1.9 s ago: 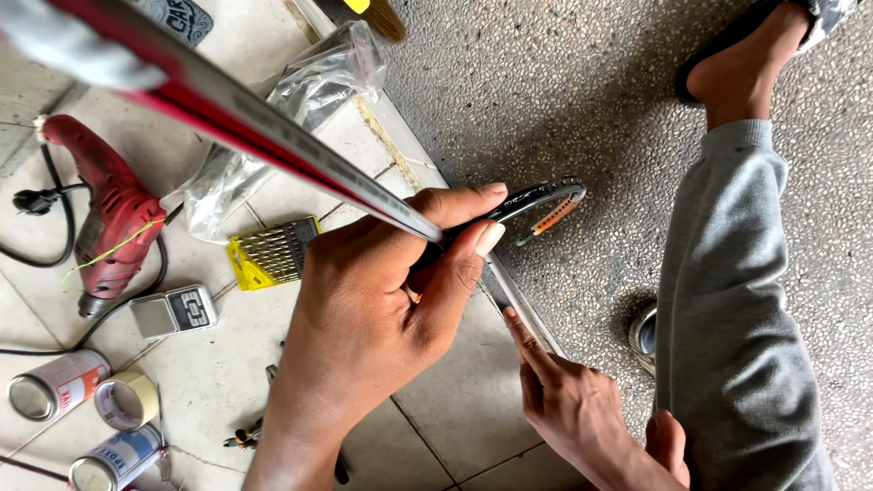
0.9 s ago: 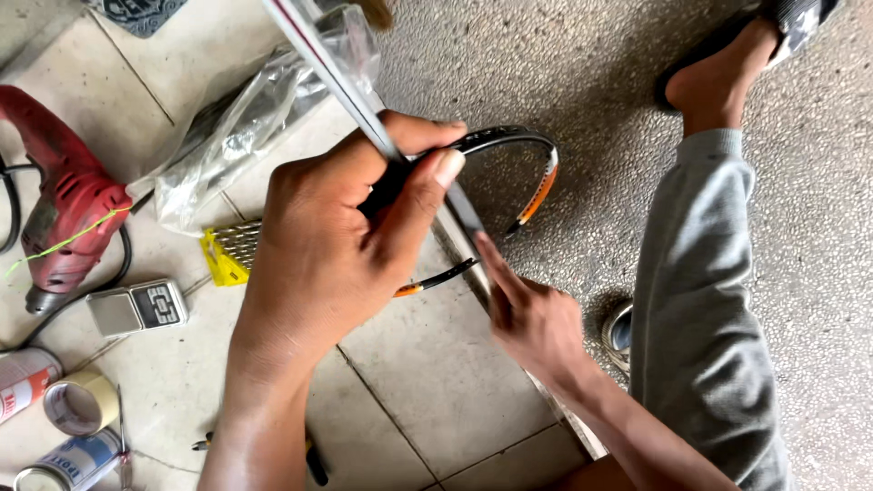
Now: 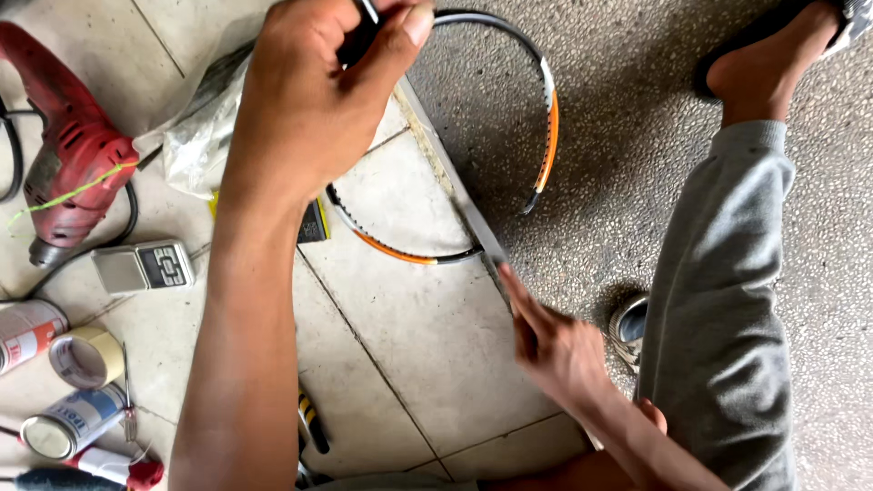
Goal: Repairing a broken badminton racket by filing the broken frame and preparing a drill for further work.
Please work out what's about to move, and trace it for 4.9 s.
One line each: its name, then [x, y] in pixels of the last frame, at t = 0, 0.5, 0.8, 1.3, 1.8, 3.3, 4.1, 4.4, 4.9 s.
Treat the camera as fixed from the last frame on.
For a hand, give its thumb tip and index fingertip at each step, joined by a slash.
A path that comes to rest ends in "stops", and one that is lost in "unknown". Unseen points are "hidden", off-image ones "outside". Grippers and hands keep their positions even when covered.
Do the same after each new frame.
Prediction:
broken black and orange badminton racket: [457, 16] [441, 1] [457, 32] [459, 61] [426, 1] [710, 341] [685, 390] [689, 391] [684, 400]
flat metal file: [494, 254] [496, 253] [519, 240] [508, 223] [513, 204] [549, 246] [485, 244] [503, 226] [495, 243]
left hand: [422, 12]/[422, 28] outside/[374, 44] [425, 37]/[426, 47] [423, 68]/[431, 62] [389, 1]/[370, 39] [727, 447]/[728, 397] [676, 464]/[681, 429] [670, 479]/[681, 440] [659, 487]/[681, 439]
right hand: [521, 308]/[509, 267] [521, 309]/[512, 269] [541, 314]/[535, 268] [534, 294]/[523, 250] [539, 276]/[528, 235] [621, 308]/[621, 302] [520, 307]/[498, 266] [524, 298]/[505, 250] [526, 311]/[509, 266]

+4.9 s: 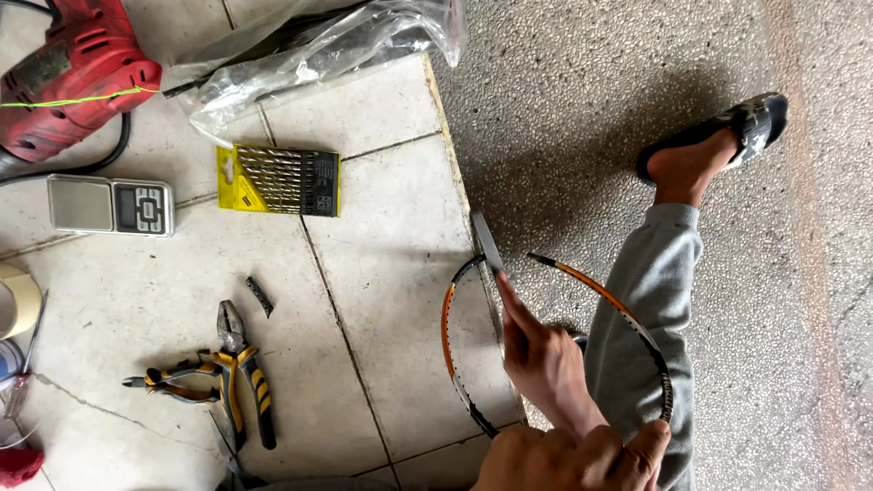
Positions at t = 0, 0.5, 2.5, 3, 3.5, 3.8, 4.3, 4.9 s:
broken black and orange badminton racket: [666, 389] [664, 394] [658, 396] [692, 329] [693, 293] [654, 267] [618, 247] [610, 246]
flat metal file: [492, 256] [506, 295] [486, 227] [496, 296] [500, 202] hidden hidden hidden
left hand: [641, 462]/[662, 420] [643, 456]/[655, 424] [642, 444]/[643, 431] [716, 414]/[678, 361] [693, 311]/[681, 276] [658, 281]/[668, 246] [640, 263]/[660, 222] [636, 258]/[650, 217]
right hand: [510, 322]/[502, 278] [518, 353]/[515, 314] [503, 286]/[501, 249] [728, 390]/[696, 361] [535, 450]/[534, 454] [513, 361]/[506, 371] [506, 345]/[504, 322] [498, 356]/[496, 317]

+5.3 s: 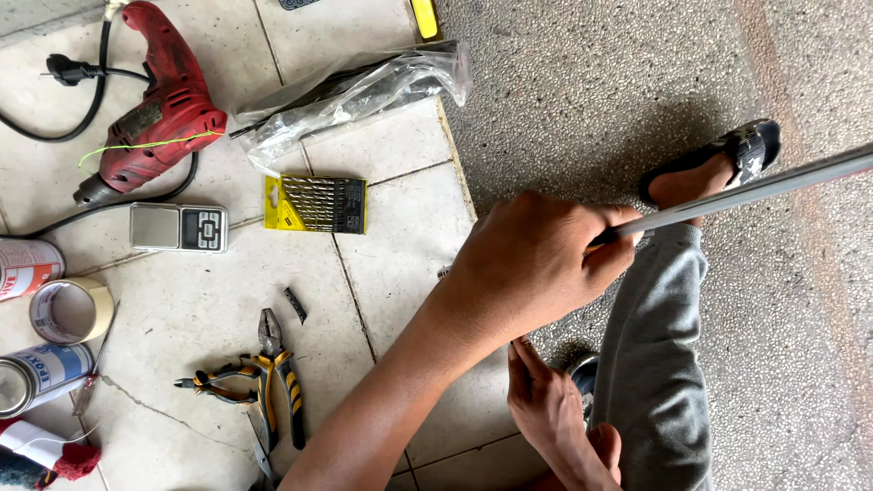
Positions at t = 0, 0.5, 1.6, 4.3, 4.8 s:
broken black and orange badminton racket: [614, 233] [653, 242] [608, 160] [561, 232] [570, 229]
flat metal file: hidden [489, 237] [505, 296] hidden [637, 352]
left hand: [630, 241]/[638, 213] [659, 256]/[648, 237] [633, 177]/[624, 179] [623, 404]/[591, 399] [641, 392]/[615, 391]
right hand: [515, 356]/[509, 327] [530, 362]/[530, 373] [515, 356]/[516, 315] unknown

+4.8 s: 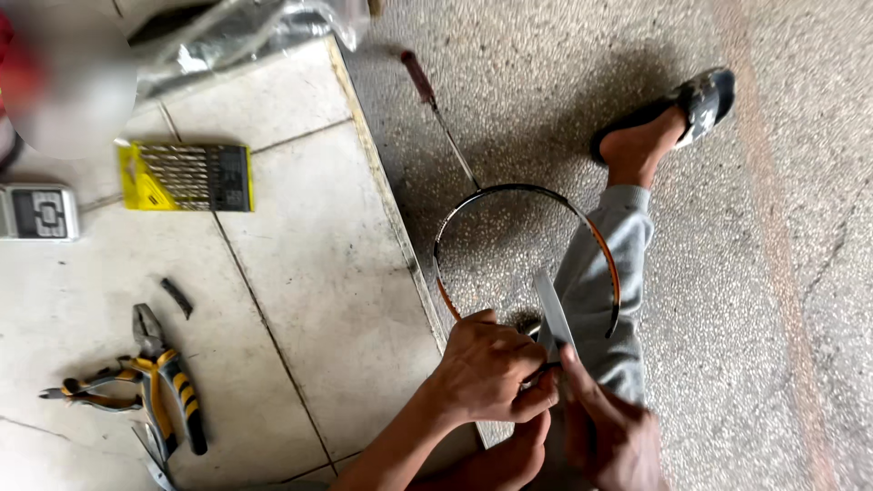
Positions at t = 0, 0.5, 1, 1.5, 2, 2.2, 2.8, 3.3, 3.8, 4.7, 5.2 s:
broken black and orange badminton racket: [482, 191] [475, 166] [471, 168] [481, 184] [522, 291] [569, 339] [607, 321] [575, 364] [466, 379] [472, 350] [589, 354]
flat metal file: [558, 325] [587, 352] [607, 342] [625, 322] [636, 333] [623, 357] [776, 252] [629, 192] [496, 280] [547, 205] [735, 237]
left hand: [553, 372]/[528, 371] [554, 340]/[511, 371] [548, 336]/[500, 368] [545, 340]/[493, 368] [550, 448]/[462, 461] [532, 406]/[445, 436] [545, 379]/[455, 426] [514, 386]/[427, 444] [451, 274]/[395, 339] [430, 233]/[373, 298] [497, 432]/[409, 465]
right hand: [569, 397]/[568, 360] [618, 409]/[598, 392] [615, 422]/[626, 400] [630, 424]/[641, 376] [591, 474]/[639, 392] [602, 427]/[671, 354] [709, 467]/[754, 381] [633, 418]/[647, 310] [553, 398]/[533, 333] [553, 336]/[576, 275] [706, 432]/[716, 332]

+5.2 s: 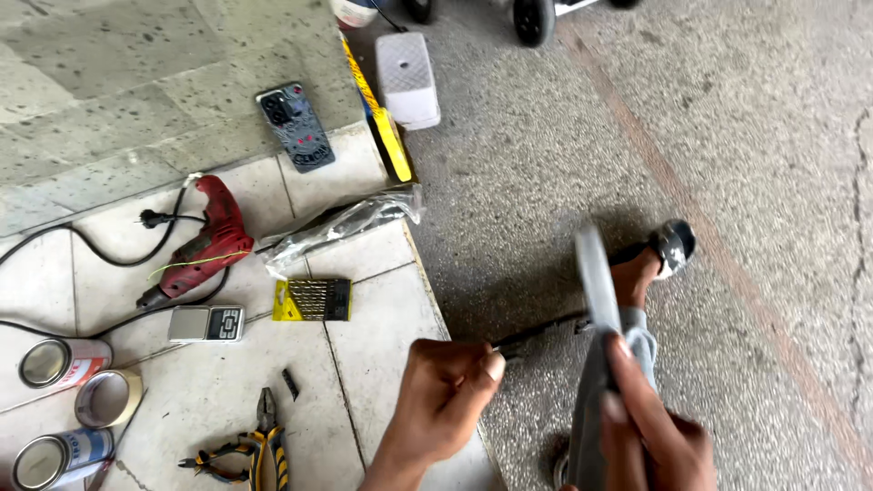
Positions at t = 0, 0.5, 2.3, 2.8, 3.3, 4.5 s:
broken black and orange badminton racket: [532, 333] [477, 284] [483, 330] [482, 335] [461, 331] [440, 371]
flat metal file: [600, 297] [516, 357] hidden [569, 441] hidden [682, 326]
left hand: [498, 358]/[464, 405] [494, 362]/[488, 401] [540, 448]/[522, 463] [537, 449]/[512, 467] [494, 422]/[471, 454] [440, 419]/[418, 459]
right hand: [616, 398]/[609, 345] [554, 434]/[542, 388] unknown

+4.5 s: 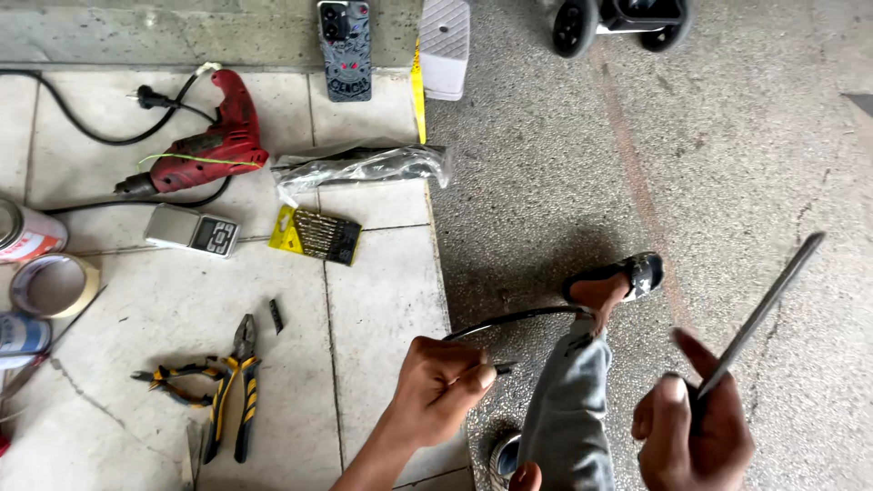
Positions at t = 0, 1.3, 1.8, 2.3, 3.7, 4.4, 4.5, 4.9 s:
broken black and orange badminton racket: [498, 321] [552, 338] [606, 372] [619, 391] [770, 383] [719, 406] [678, 396] [477, 345]
flat metal file: [750, 325] [660, 373] [679, 348] [685, 339] [711, 396] [780, 344] [786, 390] [527, 384]
left hand: [494, 365]/[455, 401] [564, 424]/[520, 437] [602, 399]/[562, 423] [610, 382]/[564, 408] [730, 386]/[693, 404] [687, 400]/[651, 423] [641, 391]/[606, 417] [199, 474]/outside
right hand: [673, 380]/[677, 332] [645, 420]/[618, 383] [652, 403]/[626, 391] [658, 389]/[634, 380] [719, 480]/[732, 435] [750, 446]/[784, 394] [764, 458]/[791, 407] [518, 436]/[535, 417]

